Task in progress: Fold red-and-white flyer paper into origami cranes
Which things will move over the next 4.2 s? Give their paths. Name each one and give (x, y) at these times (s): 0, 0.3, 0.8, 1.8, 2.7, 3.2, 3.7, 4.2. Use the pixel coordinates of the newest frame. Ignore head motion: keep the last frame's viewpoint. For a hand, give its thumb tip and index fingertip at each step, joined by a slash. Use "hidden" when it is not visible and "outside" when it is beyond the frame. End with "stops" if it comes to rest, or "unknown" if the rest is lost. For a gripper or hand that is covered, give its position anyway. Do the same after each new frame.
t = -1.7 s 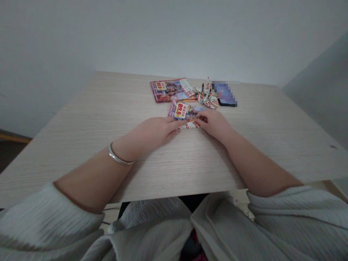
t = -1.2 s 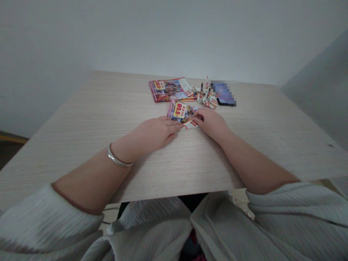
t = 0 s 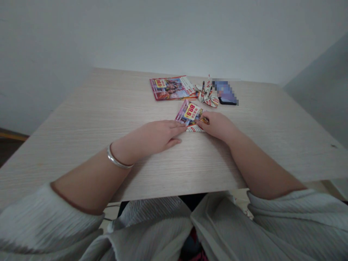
left hand: (181, 139)/(187, 129) (181, 142)/(188, 129) (181, 143)/(188, 128) (179, 143)/(185, 128) (177, 141)/(181, 128) (176, 138)/(176, 131) unknown
right hand: (198, 122)/(202, 125) (199, 123)/(202, 126) (196, 122)/(199, 125) (189, 123)/(192, 124) (187, 123)/(191, 126) stops

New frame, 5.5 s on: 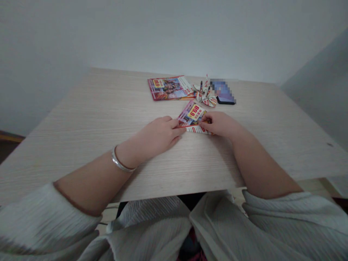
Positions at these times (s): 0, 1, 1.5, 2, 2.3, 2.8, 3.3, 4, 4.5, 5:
left hand: (181, 136)/(183, 132) (186, 142)/(184, 134) (185, 142)/(186, 131) (176, 136)/(174, 133) (173, 131)/(174, 129) (178, 136)/(184, 133) (182, 141)/(185, 138) (182, 140)/(182, 137) (182, 138)/(182, 135) (184, 141)/(187, 133)
right hand: (200, 123)/(202, 127) (200, 123)/(200, 124) (191, 127)/(191, 128) (192, 128)/(192, 128) (194, 125)/(191, 124) (190, 127)/(189, 127) (191, 124)/(193, 123) (195, 122)/(194, 122) (191, 122)/(189, 119) (194, 117)/(197, 111)

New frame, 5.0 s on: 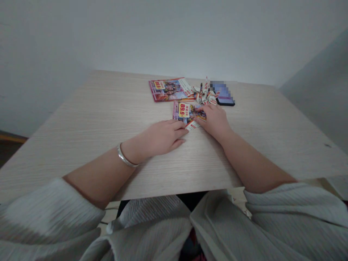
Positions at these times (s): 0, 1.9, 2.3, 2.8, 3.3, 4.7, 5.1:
right hand: (193, 117)/(197, 112) (200, 121)/(194, 120) (186, 125)/(184, 126) (186, 124)/(184, 125) (193, 120)/(190, 122) (193, 121)/(188, 122) (203, 119)/(199, 121)

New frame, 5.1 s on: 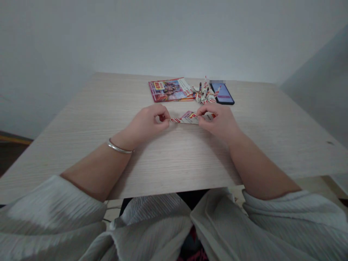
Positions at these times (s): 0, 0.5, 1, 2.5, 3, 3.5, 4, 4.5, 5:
partly folded colorful flyer: (188, 117) (191, 118) (183, 120) (179, 119) (178, 117) (177, 124) (175, 122) (172, 122) (171, 117)
left hand: (167, 122)/(167, 124) (164, 123)/(164, 125) (167, 121)/(175, 117) (172, 135)/(175, 130) (174, 123)/(167, 128) (173, 123)/(170, 129) (168, 123)/(166, 126) (163, 124)/(162, 125) (170, 126)/(171, 127)
right hand: (200, 118)/(197, 120) (204, 117)/(201, 118) (196, 121)/(194, 123) (194, 121)/(188, 120) (189, 132)/(182, 126) (192, 130)/(188, 132) (190, 126)/(182, 126) (186, 126)/(180, 127) (184, 125)/(177, 126)

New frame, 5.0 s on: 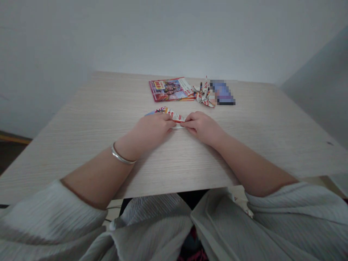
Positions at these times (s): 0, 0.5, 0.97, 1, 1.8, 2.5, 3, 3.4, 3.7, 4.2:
left hand: (171, 128)/(172, 128) (174, 130)/(180, 124) (179, 135)/(181, 124) (179, 135)/(181, 124) (182, 138)/(184, 123) (182, 138)/(186, 124) (182, 137)/(187, 124) (182, 138)/(187, 123) stops
right hand: (185, 126)/(178, 126) (187, 127)/(182, 128) (188, 127)/(183, 128) (189, 126)/(183, 127) (194, 125)/(190, 126) (198, 125)/(194, 128) (199, 125)/(195, 125) (196, 124)/(192, 125) (196, 124)/(192, 126) (205, 124)/(198, 126)

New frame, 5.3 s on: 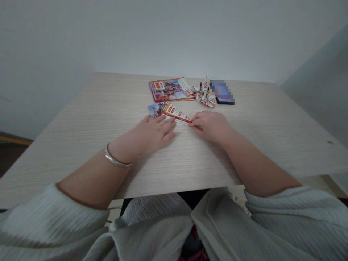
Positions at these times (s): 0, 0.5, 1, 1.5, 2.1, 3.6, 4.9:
partly folded colorful flyer: (170, 114) (171, 114) (170, 114) (171, 115) (179, 119) (177, 115) (180, 127)
left hand: (174, 134)/(175, 125) (160, 124)/(151, 127) (173, 127)/(175, 124) (173, 125)/(172, 125) (172, 123)/(171, 124) (164, 120)/(162, 122) (177, 134)/(174, 114)
right hand: (194, 127)/(191, 128) (195, 126)/(191, 128) (192, 126)/(190, 127) (188, 125)/(185, 126) (193, 124)/(190, 125) (199, 122)/(198, 126) (189, 129)/(183, 118)

